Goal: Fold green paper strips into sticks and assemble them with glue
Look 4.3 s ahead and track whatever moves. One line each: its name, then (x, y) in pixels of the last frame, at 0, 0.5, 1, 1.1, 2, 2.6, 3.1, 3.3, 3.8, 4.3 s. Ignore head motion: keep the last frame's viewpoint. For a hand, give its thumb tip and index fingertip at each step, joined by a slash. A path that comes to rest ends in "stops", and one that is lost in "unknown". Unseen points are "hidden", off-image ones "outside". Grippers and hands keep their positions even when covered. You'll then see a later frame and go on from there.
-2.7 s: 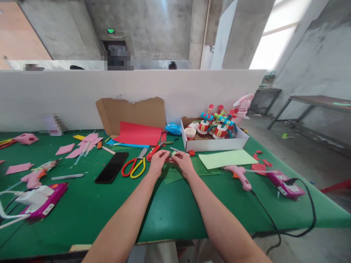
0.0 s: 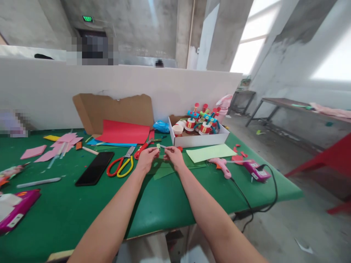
small folded light green paper strip: (159, 147) (158, 152) (159, 152) (158, 152) (159, 151) (156, 152) (159, 153) (159, 154) stops
light green paper sheet: (211, 153) (211, 153) (211, 153) (211, 151) (202, 141) (204, 144) stops
pink hot glue gun: (220, 164) (220, 164) (220, 164) (220, 164) (220, 164) (221, 171) (220, 166) (204, 169) (175, 169) (169, 170)
left hand: (161, 149)/(159, 149) (161, 154)/(159, 154) (160, 155)/(159, 154) (160, 154)/(158, 154) (161, 155)/(159, 154) (160, 155)/(158, 155) (162, 155)/(159, 157) (164, 156)/(160, 158) stops
right hand: (162, 148)/(164, 148) (221, 166)/(224, 164) (205, 160)/(200, 155) (204, 150)/(203, 151) (192, 151)/(190, 149) (223, 170)/(228, 174) (220, 164)/(224, 162) (206, 163)/(208, 165) (179, 167)/(180, 166) (176, 170)/(173, 162)

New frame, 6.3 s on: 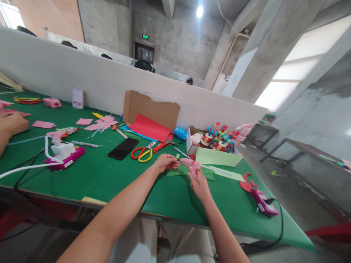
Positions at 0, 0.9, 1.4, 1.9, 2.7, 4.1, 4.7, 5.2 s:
small folded light green paper strip: (178, 156) (177, 156) (176, 152) (172, 148) (173, 152) stops
pink hot glue gun: hidden (193, 166) (213, 172) (221, 181) stops
left hand: (179, 160)/(176, 160) (179, 160)/(176, 160) (176, 156)/(175, 156) (173, 152)/(172, 152) (173, 154)/(172, 154) (176, 155)/(172, 155) (174, 152)/(172, 152) (174, 153)/(173, 153)

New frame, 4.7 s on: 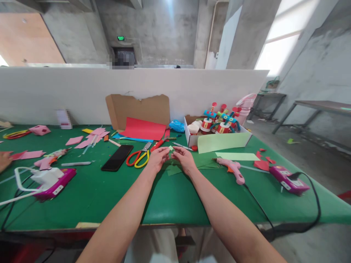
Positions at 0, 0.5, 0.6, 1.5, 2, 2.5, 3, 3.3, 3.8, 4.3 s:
left hand: (172, 148)/(169, 148) (172, 149)/(171, 149) (172, 150)/(171, 149) (173, 152)/(175, 152) (170, 153)/(176, 153) (170, 148)/(172, 149) (176, 151)/(173, 155) (175, 150)/(173, 153) (173, 152)/(172, 155) (173, 153)/(172, 156)

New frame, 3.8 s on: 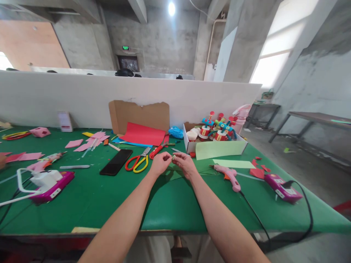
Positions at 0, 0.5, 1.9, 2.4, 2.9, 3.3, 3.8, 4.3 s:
red and yellow handled scissors: (139, 161) (139, 161) (139, 161) (139, 161) (140, 163) (138, 165) (157, 166) (160, 167)
left hand: (172, 158)/(171, 160) (172, 159)/(171, 161) (173, 158)/(170, 161) (163, 154)/(162, 158) (136, 170)/(136, 163) (142, 179)/(136, 172) (150, 179)/(149, 173) (152, 180)/(152, 173)

